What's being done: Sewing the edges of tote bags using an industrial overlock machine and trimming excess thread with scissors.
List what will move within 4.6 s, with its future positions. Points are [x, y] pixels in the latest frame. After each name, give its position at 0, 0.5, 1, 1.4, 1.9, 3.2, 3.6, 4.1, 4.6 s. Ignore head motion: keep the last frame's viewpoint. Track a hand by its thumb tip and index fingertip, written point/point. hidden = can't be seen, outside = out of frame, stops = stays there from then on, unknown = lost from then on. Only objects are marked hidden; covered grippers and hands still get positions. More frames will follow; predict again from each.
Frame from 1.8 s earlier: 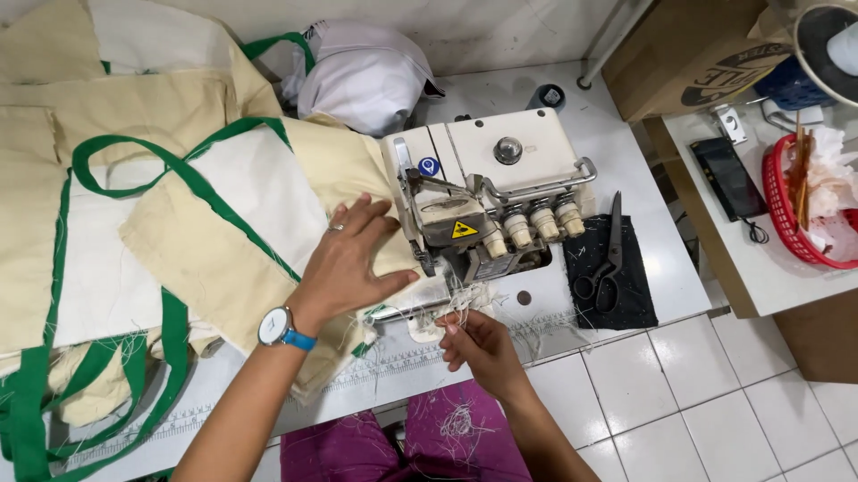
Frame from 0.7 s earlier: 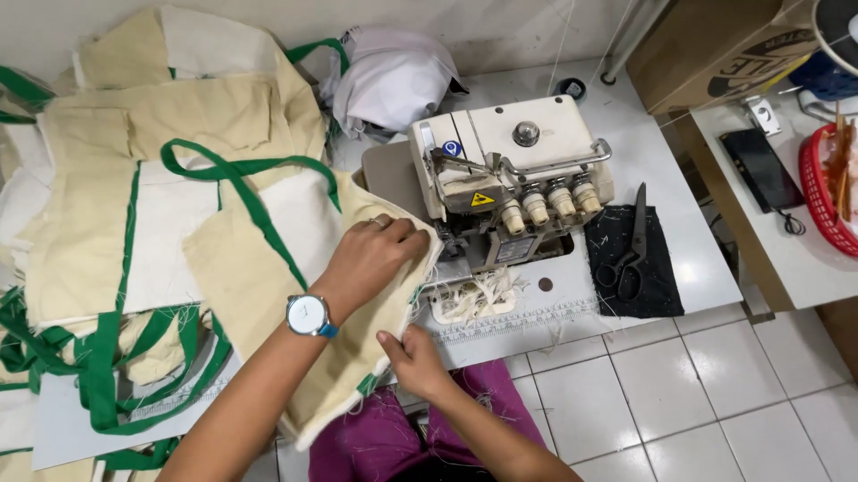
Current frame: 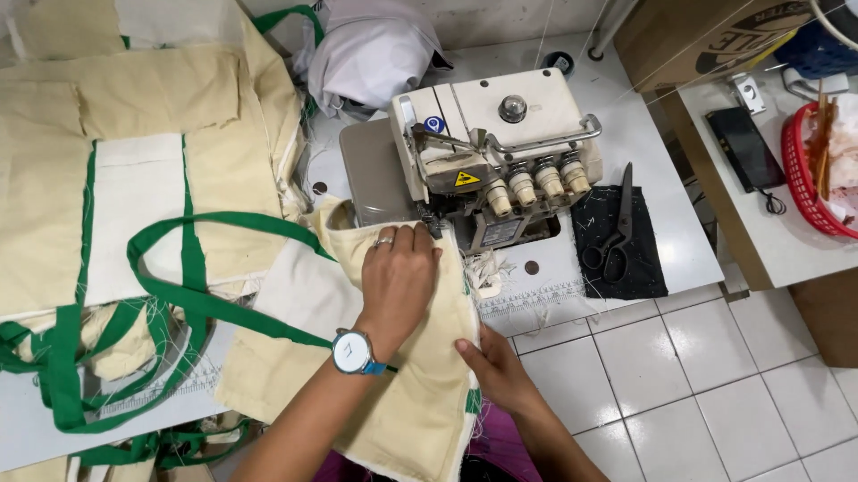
cream tote bag with green handles: [342, 341] [342, 331] [348, 326] [360, 308] [363, 285] [328, 242] [320, 223] [325, 194] [315, 227]
left hand: [434, 251]/[421, 233] [391, 259]/[416, 238] [406, 231]/[411, 213] [403, 209]/[407, 190] [389, 176]/[392, 160] [426, 283]/[407, 235] [427, 260]/[397, 202] [417, 238]/[381, 153] [388, 223]/[347, 173]
right hand: [457, 339]/[442, 323] [440, 348]/[424, 330] [440, 327]/[426, 313] [438, 312]/[432, 306] [447, 298]/[440, 301] [432, 292]/[423, 314] [440, 283]/[423, 304] [448, 307]/[456, 294] [419, 302]/[441, 312]

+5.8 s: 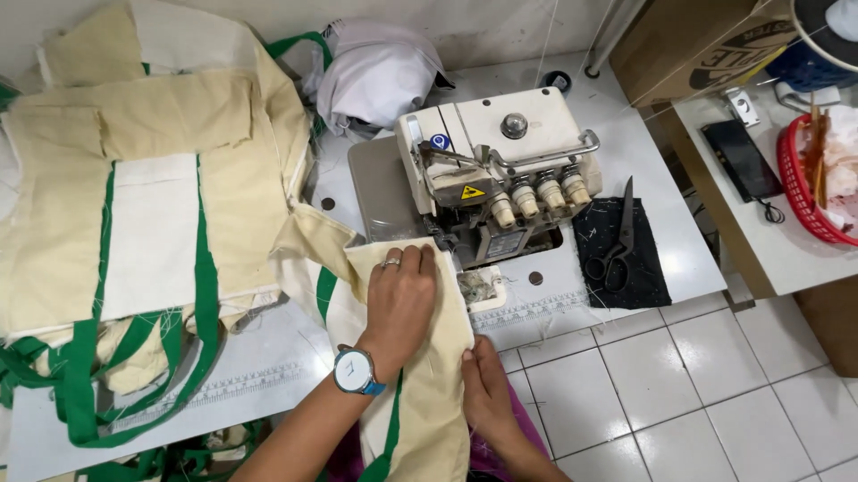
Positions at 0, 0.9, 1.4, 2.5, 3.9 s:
cream tote bag with green handles: [389, 348] [393, 347] [393, 346] [390, 315] [373, 265]
left hand: [416, 275]/[424, 247] [412, 280]/[437, 254] [426, 275]/[430, 247] [412, 233]/[409, 210] [453, 303]/[436, 266]
right hand: [468, 350]/[456, 353] [454, 352]/[446, 335] [454, 350]/[444, 333] [452, 344]/[443, 333] [450, 327]/[435, 325]

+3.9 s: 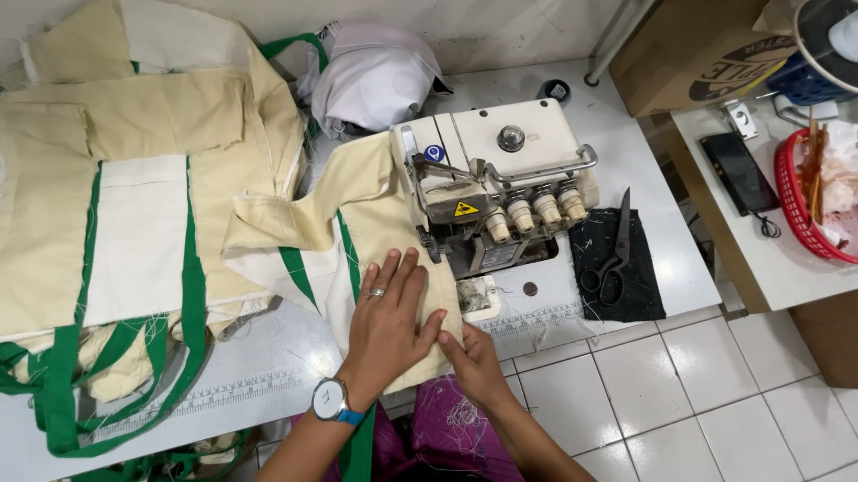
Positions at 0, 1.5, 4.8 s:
cream tote bag with green handles: [362, 268] [308, 248] hidden
cream tote bag with green handles: [141, 208] [141, 208] [71, 343]
left hand: [442, 309]/[425, 270] [376, 233]/[344, 204] unknown
right hand: [439, 333]/[424, 330] [592, 276]/[609, 287] [209, 335]/[221, 315]

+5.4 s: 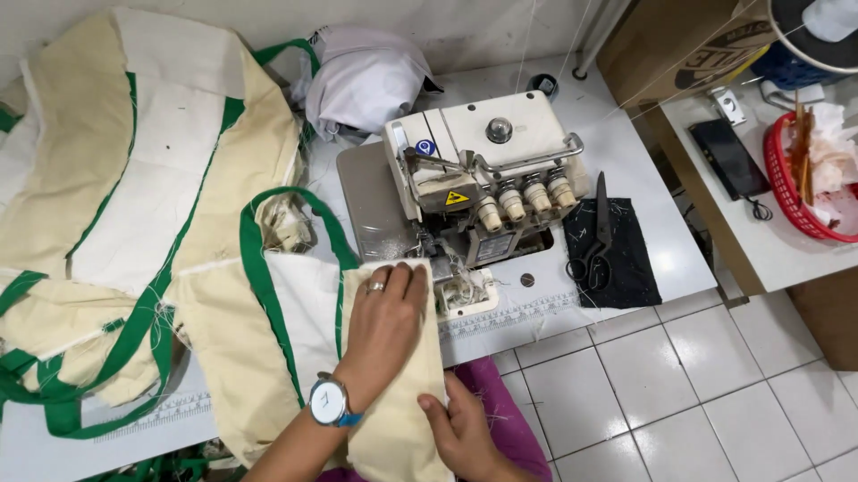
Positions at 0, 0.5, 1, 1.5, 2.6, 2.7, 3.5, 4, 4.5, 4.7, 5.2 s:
cream tote bag with green handles: [311, 361] [325, 358] [324, 349] [324, 328] [299, 285] [305, 283] [303, 240] [298, 229] [284, 207] [278, 212] [262, 252]
left hand: [409, 289]/[419, 264] [427, 269]/[422, 259] [423, 292]/[419, 258] [403, 255]/[403, 225] [233, 319]/[202, 310] [279, 314]/[253, 282] [431, 270]/[410, 240] [433, 283]/[432, 273] [409, 246]/[412, 241] [402, 247]/[403, 222] [390, 240]/[380, 209]
right hand: [424, 393]/[417, 374] [440, 361]/[436, 344] [445, 348]/[443, 334] [444, 311]/[461, 269] [441, 353]/[436, 339] [439, 355]/[433, 340] [439, 299]/[434, 311] [442, 283]/[436, 300] [437, 316]/[434, 320] [441, 314]/[441, 310] [422, 334]/[421, 327]

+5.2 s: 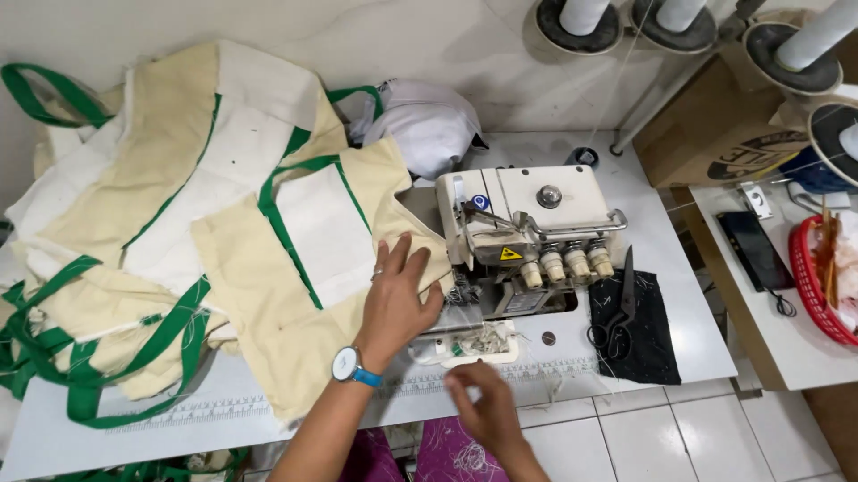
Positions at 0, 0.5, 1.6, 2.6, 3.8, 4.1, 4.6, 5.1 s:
cream tote bag with green handles: [315, 274] [314, 266] [373, 397] [370, 383] [377, 330] [373, 313] [362, 286] [355, 273]
left hand: [434, 282]/[428, 251] [401, 240]/[410, 235] [448, 318]/[456, 293] [444, 311]/[450, 296] [428, 233]/[435, 216] [421, 209]/[427, 198] [424, 220]/[425, 215] [456, 348]/[463, 341]
right hand: [447, 378]/[445, 370] [366, 333]/[367, 359] [465, 423]/[450, 414] [463, 398]/[447, 387] [470, 362]/[458, 347] [465, 360]/[452, 348] [461, 356]/[451, 362] [469, 343]/[456, 355]

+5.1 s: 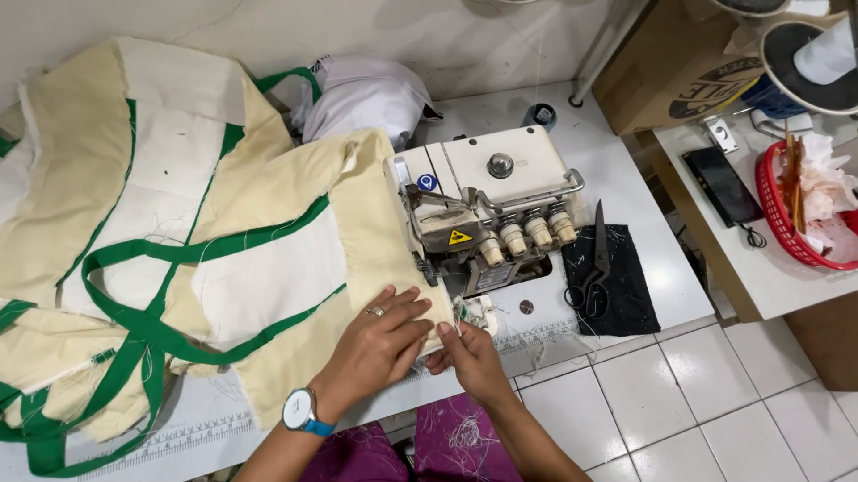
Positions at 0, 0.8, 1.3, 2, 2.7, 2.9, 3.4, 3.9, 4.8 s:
cream tote bag with green handles: [308, 274] [282, 237] [320, 339] [360, 381] [370, 365] [371, 357] [374, 327] [371, 297] [356, 297]
left hand: [424, 335]/[431, 327] [387, 263]/[393, 243] [353, 286]/[373, 257] [401, 294]/[410, 275] [401, 288]/[410, 267] [400, 270]/[403, 247] [387, 236]/[388, 210] [366, 192]/[370, 174] [424, 339]/[421, 308]
right hand: [440, 327]/[430, 340] [438, 340]/[446, 332] [368, 368]/[389, 398] [430, 374]/[414, 370] [434, 373]/[422, 365] [432, 365]/[422, 352] [431, 353]/[419, 341] [429, 349]/[412, 344] [439, 366]/[437, 389]

